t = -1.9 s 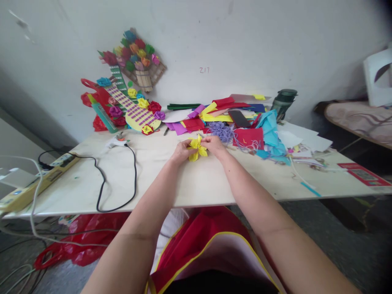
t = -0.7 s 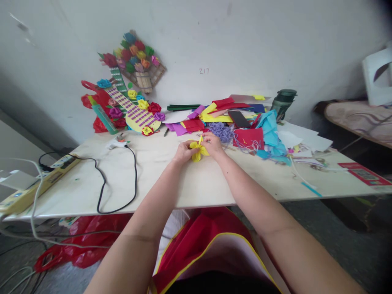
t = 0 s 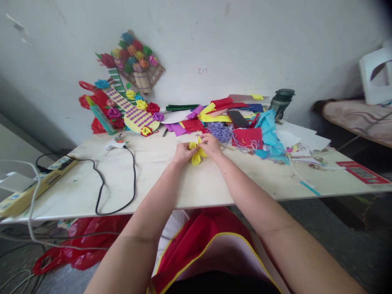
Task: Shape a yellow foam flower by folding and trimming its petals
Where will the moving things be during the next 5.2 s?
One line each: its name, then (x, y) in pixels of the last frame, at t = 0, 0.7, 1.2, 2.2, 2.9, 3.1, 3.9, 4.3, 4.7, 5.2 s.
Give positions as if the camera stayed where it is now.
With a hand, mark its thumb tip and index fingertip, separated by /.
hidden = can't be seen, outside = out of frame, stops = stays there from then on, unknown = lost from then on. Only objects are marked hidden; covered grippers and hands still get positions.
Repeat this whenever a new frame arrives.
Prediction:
yellow foam flower: (197, 151) (196, 150) (195, 149) (196, 151) (194, 149) (194, 149) (193, 150) (195, 152) (194, 146) (190, 141)
left hand: (199, 148)/(194, 152) (195, 146)/(191, 151) (199, 148)/(195, 147) (200, 151)/(196, 148) (199, 148)/(195, 146) (199, 148)/(194, 144) (197, 150)/(193, 146) (199, 152)/(196, 148) (194, 147)/(193, 144) (189, 143)/(186, 140)
right hand: (200, 144)/(200, 147) (198, 143)/(201, 146) (198, 143)/(201, 145) (197, 147)/(199, 147) (197, 145)/(199, 147) (197, 145)/(199, 147) (196, 146)/(195, 150) (195, 143)/(197, 146) (206, 132)/(205, 135) (207, 135)/(206, 135)

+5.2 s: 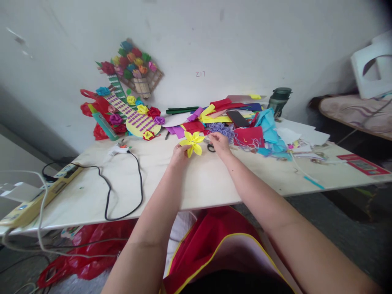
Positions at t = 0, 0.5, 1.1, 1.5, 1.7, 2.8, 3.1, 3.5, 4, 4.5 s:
yellow foam flower: (193, 143) (191, 146) (192, 147) (193, 149) (192, 148) (193, 147) (193, 147) (193, 147) (195, 149) (196, 151)
thin wooden stick: hidden hidden hidden hidden hidden hidden (214, 128) (214, 126) (202, 124) (199, 132)
left hand: (192, 145)/(189, 142) (189, 141)/(187, 144) (192, 143)/(188, 144) (193, 144)/(190, 145) (191, 144)/(189, 145) (191, 144)/(189, 145) (192, 144)/(190, 145) (192, 144)/(189, 145) (194, 145)/(191, 146) (197, 148)/(194, 149)
right hand: (209, 136)/(208, 136) (223, 138)/(220, 136) (214, 146)/(214, 145) (212, 147)/(212, 145) (209, 147)/(208, 144) unknown

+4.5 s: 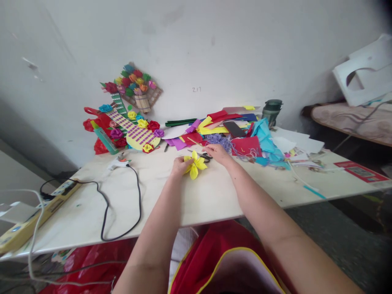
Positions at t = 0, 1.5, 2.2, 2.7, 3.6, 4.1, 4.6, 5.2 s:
thin wooden stick: (197, 144) hidden (194, 156) (194, 154) stops
left hand: (196, 160)/(193, 161) (196, 163)/(195, 161) (199, 163)/(196, 162) (191, 154)/(193, 153) (177, 149)/(181, 148) (183, 149)/(185, 152) (193, 154)/(191, 155) (195, 158)/(192, 153)

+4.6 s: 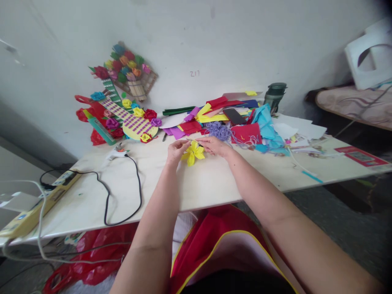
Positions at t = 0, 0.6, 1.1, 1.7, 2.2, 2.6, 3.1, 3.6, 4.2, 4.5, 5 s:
yellow foam flower: (194, 153) (194, 151) (191, 154) (190, 157) (191, 159) (192, 160) (191, 160) (192, 160) stops
left hand: (191, 142)/(189, 143) (193, 146)/(191, 142) (194, 147)/(193, 146) (197, 150)/(192, 150) (196, 152)/(192, 152) (197, 153)/(194, 152) (197, 154)/(194, 153) (198, 155)/(195, 154) (195, 149)/(194, 151) stops
right hand: (199, 143)/(193, 140) (198, 142)/(193, 139) (197, 144)/(192, 141) (194, 146)/(189, 144) (198, 146)/(192, 144) (197, 148)/(192, 147) (197, 145)/(192, 142) (197, 149)/(192, 148) (196, 148)/(190, 147) stops

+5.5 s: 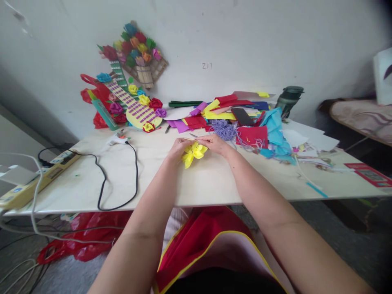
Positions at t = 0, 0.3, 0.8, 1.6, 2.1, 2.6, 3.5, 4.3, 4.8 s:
right hand: (198, 142)/(193, 141) (197, 143)/(196, 145) (198, 144)/(197, 145) (199, 144)/(198, 146) (198, 144)/(197, 147) (198, 145)/(197, 146) (200, 144)/(203, 148) (198, 143)/(199, 146) (198, 143)/(199, 146)

